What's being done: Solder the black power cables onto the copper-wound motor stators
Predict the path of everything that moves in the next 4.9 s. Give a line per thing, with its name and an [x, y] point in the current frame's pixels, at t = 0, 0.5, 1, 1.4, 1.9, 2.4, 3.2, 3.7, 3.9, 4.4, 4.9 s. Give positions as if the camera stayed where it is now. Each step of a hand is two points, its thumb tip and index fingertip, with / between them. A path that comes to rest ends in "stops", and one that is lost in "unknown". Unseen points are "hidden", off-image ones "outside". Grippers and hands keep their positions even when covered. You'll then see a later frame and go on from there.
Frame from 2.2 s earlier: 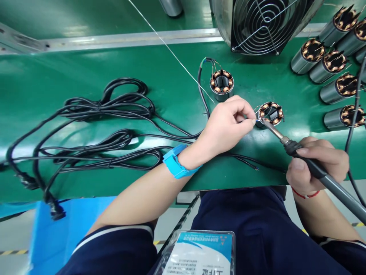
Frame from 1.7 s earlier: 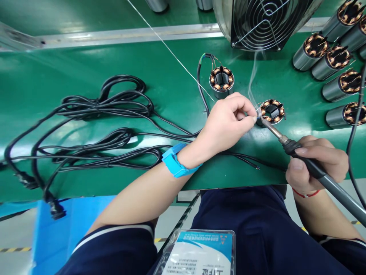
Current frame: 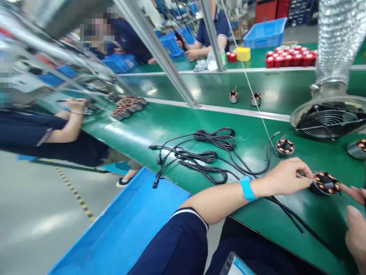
soldering iron: hidden hidden [364, 217] outside outside outside outside [365, 226] [365, 226] [344, 193] [331, 178]
copper-wound motor stator: [325, 183] [325, 183] [325, 183] [325, 183] [325, 183] [325, 183] [325, 183] [325, 183] [325, 183] [319, 179] [314, 176]
bunch of black power cables: [214, 139] [212, 139] [212, 138] [226, 136] [238, 137] [232, 138] [223, 139] [221, 139] [221, 139] [220, 138] [218, 135]
left hand: [311, 182]/[310, 182] [314, 184]/[310, 180] [308, 177]/[308, 179] [305, 174]/[303, 175] [308, 173]/[302, 173] [312, 178]/[302, 174] [310, 172]/[307, 176] [307, 170]/[302, 174] [308, 173]/[302, 175] [313, 175]/[303, 177] [311, 176]/[307, 183]

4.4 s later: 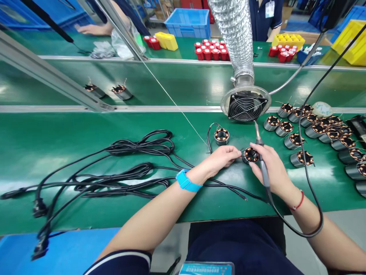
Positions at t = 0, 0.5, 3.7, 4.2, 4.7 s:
soldering iron: [262, 160] [256, 152] hidden hidden [262, 151]
copper-wound motor stator: [221, 137] [221, 137] [190, 80] [154, 91] [154, 91]
bunch of black power cables: [140, 147] [138, 138] [151, 69] [148, 54] [122, 72]
left hand: [245, 154]/[239, 159] [245, 156]/[244, 162] [171, 98]/[167, 98] [152, 55]/[147, 53] [145, 127]/[139, 123]
right hand: [252, 163]/[249, 147] [248, 153]/[245, 143] unknown

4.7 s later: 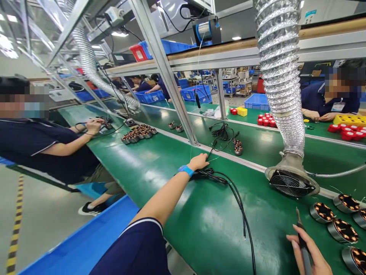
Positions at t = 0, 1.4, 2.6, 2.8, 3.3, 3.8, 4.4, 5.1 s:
soldering iron: [303, 244] [307, 261] [303, 272] [307, 265] outside outside outside [324, 273]
copper-wound motor stator: [356, 258] [356, 258] [356, 258] [356, 258] [356, 258] outside [296, 248] [296, 247]
black power cable: [206, 173] [196, 191] [191, 199] [201, 205] [203, 196] [198, 193] [210, 202] [211, 201]
black power cable: [210, 178] [198, 198] [188, 205] [193, 214] [196, 209] [192, 207] [190, 210] [190, 210]
left hand: [208, 163]/[207, 159] [243, 226]/[245, 221] [208, 204]/[205, 201] [253, 237]/[246, 240] [283, 255]/[276, 257] [265, 260]/[267, 260] [282, 250]/[281, 254] [284, 256]/[284, 252]
right hand: [292, 244]/[293, 228] [296, 247]/[293, 229] [296, 261]/[289, 242] [298, 254]/[294, 236] outside/[290, 263] outside [305, 267]/[310, 246] [298, 262]/[306, 243]

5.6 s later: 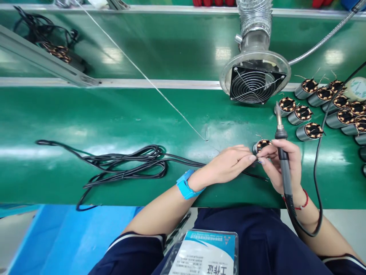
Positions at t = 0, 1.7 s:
soldering iron: [284, 159] [283, 178]
black power cable: [127, 157] [139, 155]
left hand: [257, 157]/[250, 170] [240, 144]/[241, 149]
right hand: [260, 162]/[273, 144] [270, 176]/[269, 169]

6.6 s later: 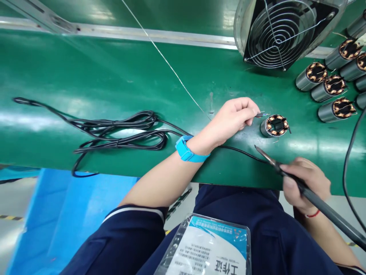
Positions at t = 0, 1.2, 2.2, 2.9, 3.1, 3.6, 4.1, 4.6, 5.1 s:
soldering iron: [300, 186] outside outside outside outside outside [315, 127] [298, 121] [309, 141]
black power cable: [120, 124] [141, 114] [143, 111] [153, 110] [155, 110] [149, 109] [111, 112] [112, 113] [119, 117]
left hand: [254, 113]/[256, 115] [252, 108]/[247, 109] [249, 109]/[246, 112] [252, 111]/[247, 112] [251, 111]/[247, 112] [253, 111]/[248, 113] [257, 110]/[254, 115] [261, 121]/[261, 125] [253, 130]/[257, 135]
right hand: [282, 175]/[280, 168] [363, 159]/outside [354, 128]/outside [358, 117]/outside [357, 117]/outside [350, 116]/outside [287, 131]/[291, 113] [270, 124]/[283, 101] [288, 135]/[296, 115]

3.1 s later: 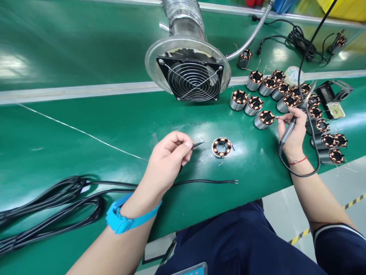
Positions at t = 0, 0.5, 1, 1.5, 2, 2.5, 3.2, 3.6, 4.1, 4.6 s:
soldering iron: [293, 123] [288, 123] [241, 145] [225, 147] [241, 159] [226, 147] [252, 187] [249, 188] [242, 179] [233, 156]
black power cable: [45, 199] [32, 201] outside outside outside outside [18, 217] [18, 218] [15, 220] [7, 221]
left hand: [192, 144]/[189, 146] [193, 143]/[190, 147] [195, 143]/[194, 148] [201, 152]/[201, 156] [200, 160]/[204, 165] [196, 156]/[199, 160] [200, 156]/[203, 162] stops
right hand: [280, 120]/[287, 110] [277, 120]/[282, 107] [227, 152]/[219, 140] [209, 152]/[205, 135] [229, 156]/[220, 143] [214, 151]/[207, 139] [237, 188]/[235, 180] [235, 187]/[232, 180] [232, 180]/[229, 169] [221, 159]/[216, 138]

